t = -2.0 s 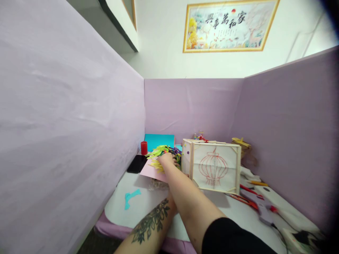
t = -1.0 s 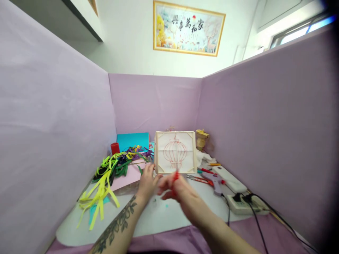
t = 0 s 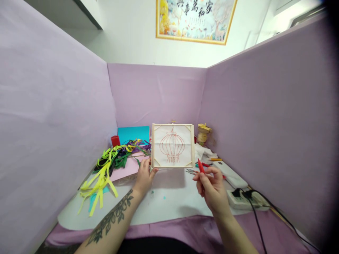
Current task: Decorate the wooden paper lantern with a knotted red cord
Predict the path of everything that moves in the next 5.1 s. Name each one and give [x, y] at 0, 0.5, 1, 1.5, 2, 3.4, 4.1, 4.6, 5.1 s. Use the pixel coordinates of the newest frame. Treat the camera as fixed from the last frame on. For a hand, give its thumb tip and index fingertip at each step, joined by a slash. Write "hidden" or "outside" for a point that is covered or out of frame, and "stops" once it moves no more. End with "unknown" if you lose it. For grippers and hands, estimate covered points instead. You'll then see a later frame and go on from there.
wooden paper lantern: [173, 146] [173, 146] [174, 148] [175, 148] [174, 148] [178, 157] stops
red marker pen: [201, 168] [186, 167] [182, 168] [181, 168] [182, 171] [194, 127] [183, 117] [177, 112] [170, 108]
left hand: [157, 167]/[153, 159] [158, 168]/[154, 160] [159, 169]/[155, 163] [160, 171]/[156, 164] [160, 171]/[156, 165] [162, 188]/[159, 175] [162, 188]/[160, 177] [162, 188]/[161, 178] [162, 185]/[161, 174]
right hand: [201, 174]/[205, 173] [183, 169]/[182, 165] [179, 169]/[178, 164] [178, 168]/[177, 164] [177, 169]/[179, 169] [194, 134]/[190, 129] [180, 119]/[183, 119] unknown

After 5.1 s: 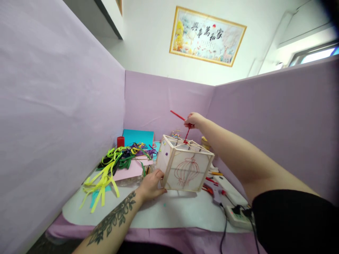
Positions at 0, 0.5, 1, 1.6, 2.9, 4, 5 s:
wooden paper lantern: [185, 164] [189, 143] [183, 146] [184, 148] [176, 144] [186, 141] [179, 140]
red marker pen: [180, 117] [193, 81] [192, 81] [189, 78] [186, 70] [190, 62] [190, 62]
left hand: [164, 190]/[164, 180] [158, 173]/[162, 164] [151, 169]/[156, 156] [147, 164]/[145, 152] [157, 181]/[155, 168] [155, 172]/[152, 162] [153, 171]/[151, 162]
right hand: [180, 120]/[185, 117] [188, 95]/[194, 90] [183, 95]/[191, 89] [183, 98]/[188, 89] [176, 90]/[183, 83] [182, 85]/[186, 78] [184, 83]/[188, 76]

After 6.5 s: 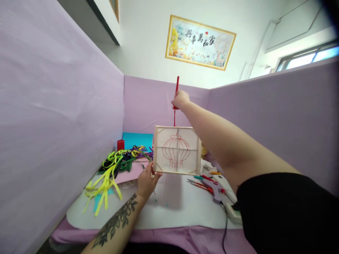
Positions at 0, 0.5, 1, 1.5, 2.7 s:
wooden paper lantern: [177, 150] [177, 155] [176, 159] stops
red marker pen: [177, 87] [181, 104] [179, 114] [189, 132] [179, 180]
left hand: [159, 171]/[154, 163] [162, 175]/[157, 167] [160, 175]/[158, 175] [160, 173]/[157, 167] [169, 181]/[171, 179]
right hand: [172, 103]/[172, 98] [176, 117]/[177, 113] [175, 123]/[176, 120] [186, 134]/[188, 131] [174, 177]/[174, 181]

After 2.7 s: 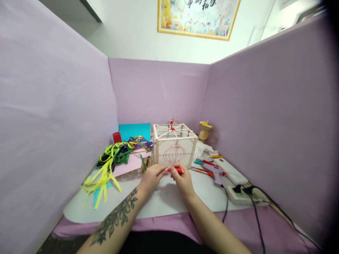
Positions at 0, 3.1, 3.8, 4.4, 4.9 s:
red marker pen: [176, 170] [218, 169] stops
lilac hot glue gun: [217, 174] [265, 190] [219, 158] [206, 165] [192, 152]
left hand: [166, 171]/[168, 169] [157, 170]/[153, 159] [162, 149]/[157, 145] [152, 145]/[153, 143] [149, 149]/[152, 148]
right hand: [171, 167]/[171, 170] [274, 205]/[279, 196] [215, 159]/[214, 158] [205, 164]/[211, 165] [195, 134]/[196, 137]

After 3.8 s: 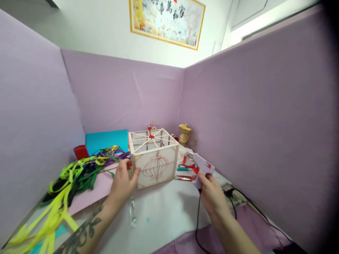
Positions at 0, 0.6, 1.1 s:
lilac hot glue gun: [202, 169] [189, 175] [174, 164]
left hand: [138, 168]/[132, 162] [125, 163]/[126, 160] [121, 170]/[126, 166]
right hand: [199, 172]/[197, 169] [189, 175]/[195, 173] [176, 142]/[177, 145]

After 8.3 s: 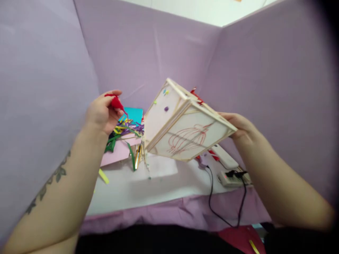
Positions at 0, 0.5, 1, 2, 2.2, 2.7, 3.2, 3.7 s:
wooden paper lantern: hidden [178, 137] [166, 136] [166, 136] [166, 136] [166, 136] [169, 136] [171, 137]
small ball of red cord: [115, 103] [119, 153] [119, 150] [128, 165] [130, 164] [130, 162] [141, 149] [158, 176]
orange-red thread snips: hidden hidden [197, 158] [188, 155] [188, 157] [155, 184] [155, 184] hidden
left hand: [119, 104]/[120, 96] [123, 147]/[123, 141] [130, 148]/[128, 140] [135, 162]/[134, 157] [136, 162]/[136, 157] [136, 159]/[137, 153] [147, 148]/[145, 142] [162, 182]/[152, 151]

